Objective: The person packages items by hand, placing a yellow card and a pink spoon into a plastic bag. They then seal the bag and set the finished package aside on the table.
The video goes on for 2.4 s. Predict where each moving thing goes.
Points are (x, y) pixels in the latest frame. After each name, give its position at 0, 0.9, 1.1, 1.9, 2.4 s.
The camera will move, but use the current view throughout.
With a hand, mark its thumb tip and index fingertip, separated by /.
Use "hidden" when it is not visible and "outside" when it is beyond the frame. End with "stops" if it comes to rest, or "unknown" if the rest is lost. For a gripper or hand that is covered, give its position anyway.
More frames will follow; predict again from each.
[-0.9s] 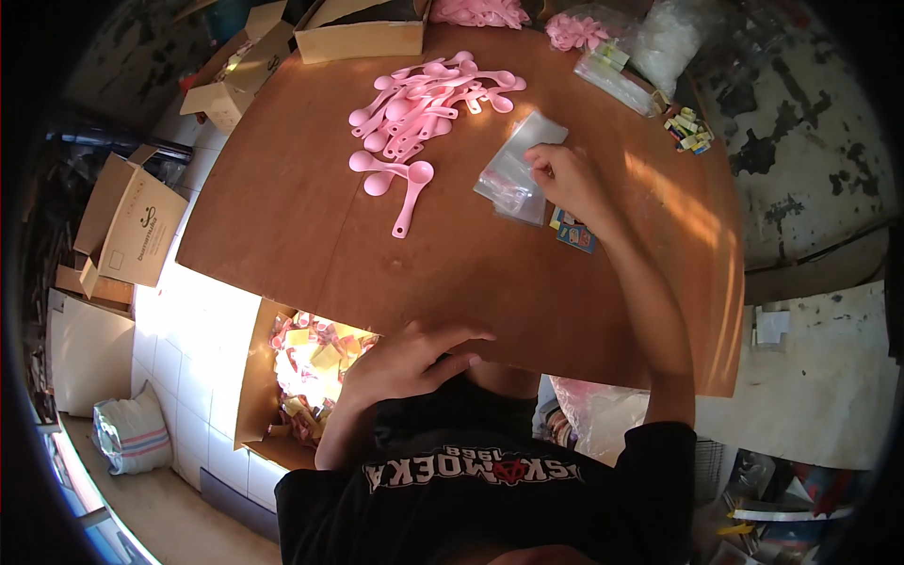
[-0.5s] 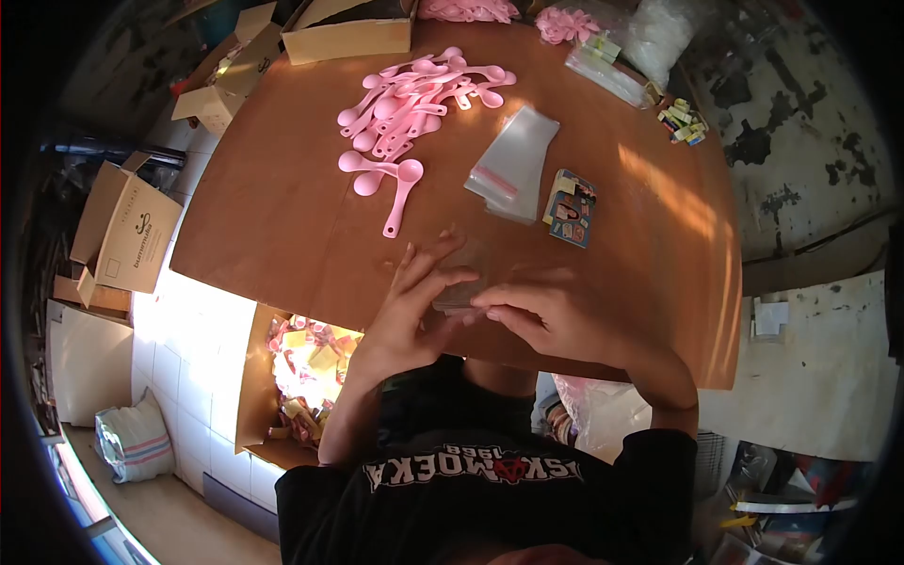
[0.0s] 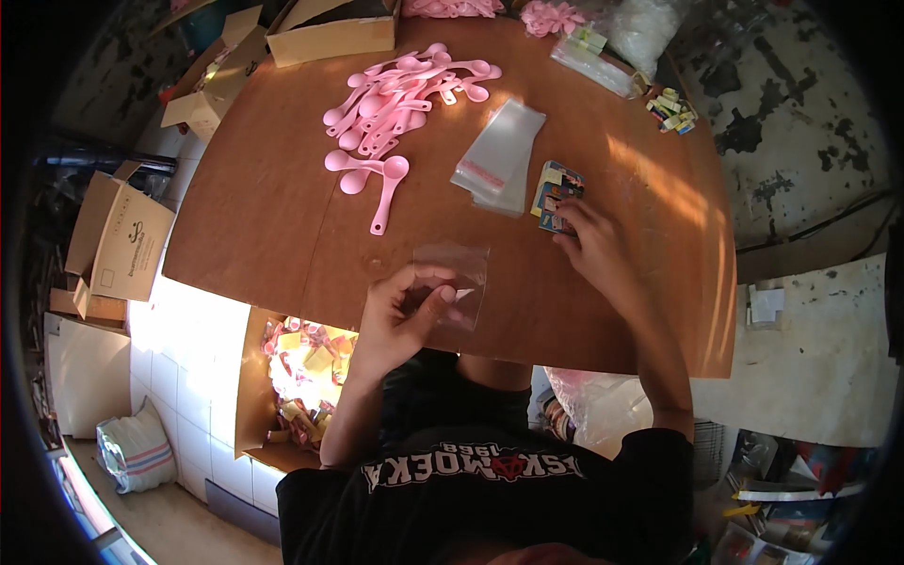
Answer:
clear plastic bag: (452, 285) (457, 309) (446, 307) (446, 307) (463, 318)
yellow card with printed front: (561, 199) (482, 240) (483, 242) (488, 258) (504, 250)
left hand: (449, 291)/(453, 278) (461, 296)/(469, 292) (452, 293)/(460, 290) (459, 298)/(469, 297) (464, 303)/(474, 300)
right hand: (561, 238)/(560, 211) (533, 225)/(534, 208) (528, 227)/(530, 214) (528, 235)/(530, 224) (539, 235)/(541, 226)

